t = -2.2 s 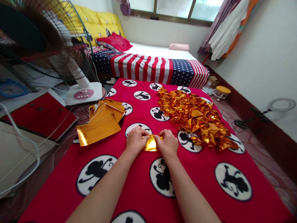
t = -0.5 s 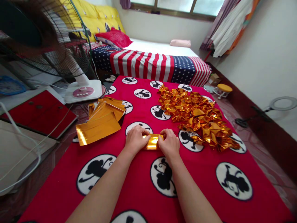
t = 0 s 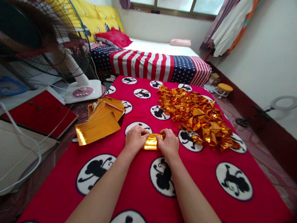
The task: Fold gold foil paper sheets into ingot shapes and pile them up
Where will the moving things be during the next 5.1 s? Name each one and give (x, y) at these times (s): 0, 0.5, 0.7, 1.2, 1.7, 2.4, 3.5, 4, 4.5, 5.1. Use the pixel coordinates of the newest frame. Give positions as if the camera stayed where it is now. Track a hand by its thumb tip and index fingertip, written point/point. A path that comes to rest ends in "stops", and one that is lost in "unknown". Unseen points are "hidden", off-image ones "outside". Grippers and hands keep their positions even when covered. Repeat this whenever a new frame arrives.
left hand: (147, 135)/(148, 135) (146, 136)/(142, 134) (145, 135)/(142, 135) (150, 134)/(149, 133) (152, 138)/(153, 140) (147, 134)/(146, 135) stops
right hand: (160, 136)/(161, 135) (164, 137)/(161, 134) (163, 136)/(162, 132) (159, 135)/(159, 137) (156, 138)/(156, 141) (159, 136)/(160, 140) (164, 134)/(163, 137) (165, 133)/(163, 136) (162, 134)/(163, 136) (160, 135)/(160, 135)

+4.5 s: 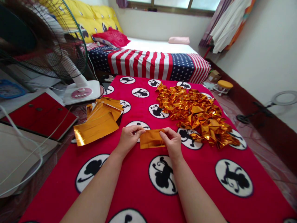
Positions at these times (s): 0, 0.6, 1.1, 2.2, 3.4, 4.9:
gold foil paper sheet: (152, 139) (152, 138) (152, 140) (147, 133) (153, 133) (154, 132)
left hand: (145, 131)/(145, 132) (146, 132)/(145, 133) (152, 137)/(151, 130) (146, 130)/(144, 136) (149, 132)/(151, 126) (148, 133)/(149, 139)
right hand: (160, 132)/(161, 134) (158, 134)/(159, 134) (156, 135)/(158, 138) (161, 133)/(160, 125) (162, 130)/(163, 131) (161, 135)/(162, 142)

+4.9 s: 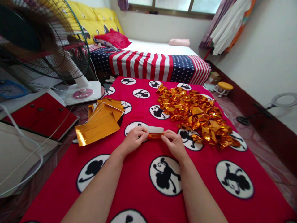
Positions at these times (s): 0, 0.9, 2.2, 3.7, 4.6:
left hand: (149, 134)/(150, 140) (147, 136)/(147, 137) (142, 133)/(144, 135) (148, 132)/(145, 134) (150, 140)/(144, 134)
right hand: (162, 136)/(162, 143) (161, 137)/(162, 140) (165, 138)/(164, 139) (160, 135)/(161, 138) (156, 139)/(161, 137)

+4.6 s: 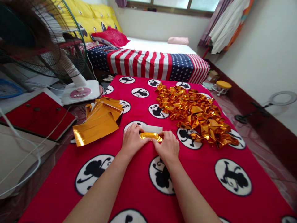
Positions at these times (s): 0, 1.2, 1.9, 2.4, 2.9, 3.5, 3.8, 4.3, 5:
gold foil paper sheet: (150, 133) (151, 133) (149, 133) (149, 132) (155, 133) (153, 133) (155, 128) (153, 128) (147, 125)
left hand: (149, 139)/(143, 133) (148, 136)/(144, 133) (143, 134)/(143, 133) (170, 149)/(173, 133) (158, 140)/(157, 127) (149, 136)/(151, 124) (150, 131)/(151, 121) (149, 129)/(151, 119) (164, 137)/(162, 124)
right hand: (155, 138)/(160, 136) (160, 133)/(160, 134) (143, 153)/(155, 133) (148, 151)/(150, 134) (145, 152)/(153, 133) (158, 141)/(163, 128) (155, 132)/(162, 120) (149, 139)/(158, 126) (152, 141)/(155, 126)

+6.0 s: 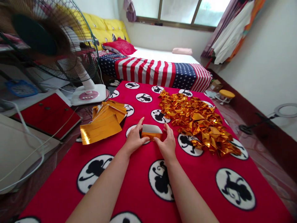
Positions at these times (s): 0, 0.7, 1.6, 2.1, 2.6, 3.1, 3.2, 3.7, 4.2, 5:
gold foil paper sheet: (151, 132) (153, 134) (151, 136) (147, 137) stops
left hand: (149, 138)/(143, 118) (151, 136)/(145, 118) (146, 132)/(143, 119) (142, 131)/(145, 123) (147, 147)/(150, 143) (149, 147)/(151, 145) (149, 147)/(152, 146) (148, 144)/(149, 145) (146, 142)/(145, 145) (146, 141)/(144, 144)
right hand: (156, 136)/(165, 123) (159, 134)/(160, 131) (161, 136)/(159, 131) (157, 141)/(150, 142) (158, 143)/(150, 141) (155, 142)/(151, 142) (154, 142)/(151, 142) (153, 143)/(151, 142) (153, 144)/(152, 143) (154, 143)/(153, 143)

